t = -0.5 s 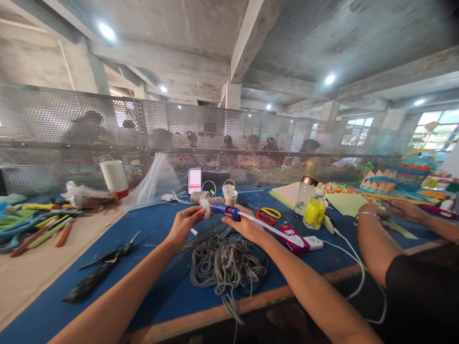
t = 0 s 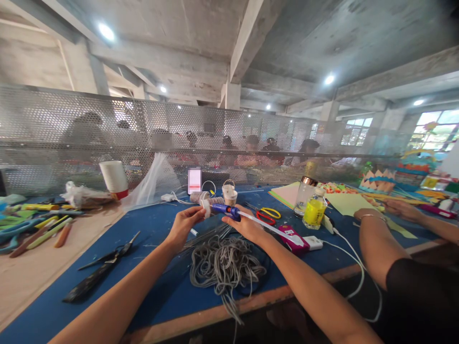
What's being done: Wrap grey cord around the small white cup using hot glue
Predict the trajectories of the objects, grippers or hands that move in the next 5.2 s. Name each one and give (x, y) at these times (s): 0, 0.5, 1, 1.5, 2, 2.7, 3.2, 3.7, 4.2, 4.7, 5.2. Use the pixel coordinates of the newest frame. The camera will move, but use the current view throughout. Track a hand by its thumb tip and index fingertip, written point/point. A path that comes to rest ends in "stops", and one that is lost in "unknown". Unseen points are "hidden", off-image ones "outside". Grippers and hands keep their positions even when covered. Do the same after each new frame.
small white cup wrapped in grey cord: (209, 204) (209, 204) (210, 206) (209, 206) (212, 208) (205, 201) (210, 206) (215, 212) (219, 218) stops
blue hot glue gun: (229, 211) (229, 211) (231, 207) (255, 197) (258, 207) (258, 214) stops
left hand: (206, 212)/(208, 209) (206, 212)/(208, 209) (206, 212)/(209, 209) (201, 208)/(203, 206) (203, 210)/(205, 208) (196, 205)/(197, 203) (201, 208)/(203, 207) (208, 213)/(211, 213) (211, 216)/(215, 216) stops
right hand: (226, 219)/(227, 213) (225, 218)/(227, 212) (227, 215)/(227, 215) (254, 202)/(259, 198) (259, 213)/(266, 208) (206, 224)/(208, 213) (217, 211)/(216, 213) (223, 206)/(220, 205) (223, 205)/(223, 206) stops

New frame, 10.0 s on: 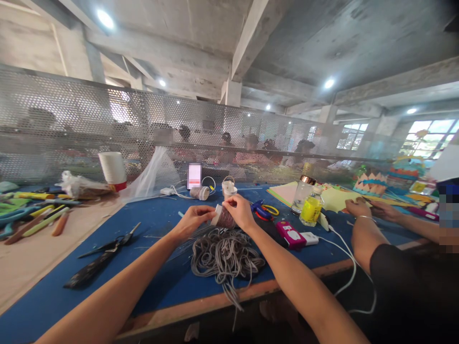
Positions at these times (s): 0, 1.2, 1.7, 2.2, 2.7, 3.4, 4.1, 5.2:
small white cup wrapped in grey cord: (223, 217) (223, 218) (224, 218) (224, 215) (219, 204) (215, 205) (210, 199) (210, 200)
left hand: (216, 214)/(220, 215) (217, 215)/(220, 216) (217, 215)/(220, 217) (217, 215)/(220, 216) (210, 206)/(212, 206) (208, 205)/(209, 205) (203, 201)/(204, 199) (204, 203)/(204, 201)
right hand: (225, 203)/(225, 205) (225, 203)/(225, 205) (225, 203)/(226, 205) (229, 197)/(227, 199) (221, 203)/(224, 194) (221, 206)/(220, 205) (247, 191)/(247, 190) (258, 209)/(263, 205)

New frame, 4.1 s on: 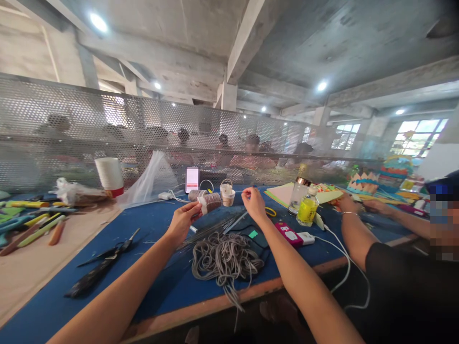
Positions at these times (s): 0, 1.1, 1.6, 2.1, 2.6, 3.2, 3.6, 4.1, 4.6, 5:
blue hot glue gun: hidden (253, 208) (257, 192) (228, 203) (226, 205) stops
right hand: (245, 193)/(245, 192) (256, 211)/(261, 207) (253, 194)/(254, 192) (223, 210)/(223, 208) (222, 213)/(224, 206) (221, 214)/(223, 211) stops

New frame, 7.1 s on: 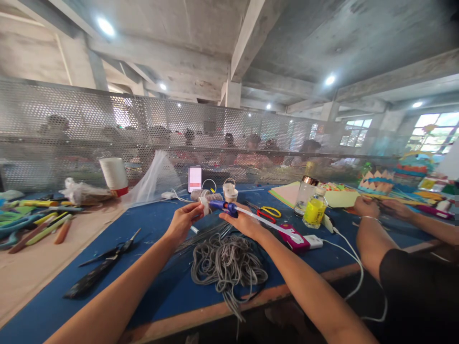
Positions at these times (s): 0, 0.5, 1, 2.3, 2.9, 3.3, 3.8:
small white cup wrapped in grey cord: (209, 203) (212, 203) (209, 202) (213, 203) (220, 214) (223, 218) (224, 220)
blue hot glue gun: (227, 207) (232, 202) (253, 193) (260, 210) stops
left hand: (204, 207)/(205, 205) (205, 208)/(206, 206) (200, 205)/(201, 202) (205, 207)/(206, 204) (214, 214)/(216, 213) (217, 218)/(218, 217) (217, 219)/(219, 220)
right hand: (222, 215)/(224, 210) (226, 209)/(227, 210) (252, 201)/(256, 196) (217, 222)/(216, 217) (225, 209)/(224, 210) stops

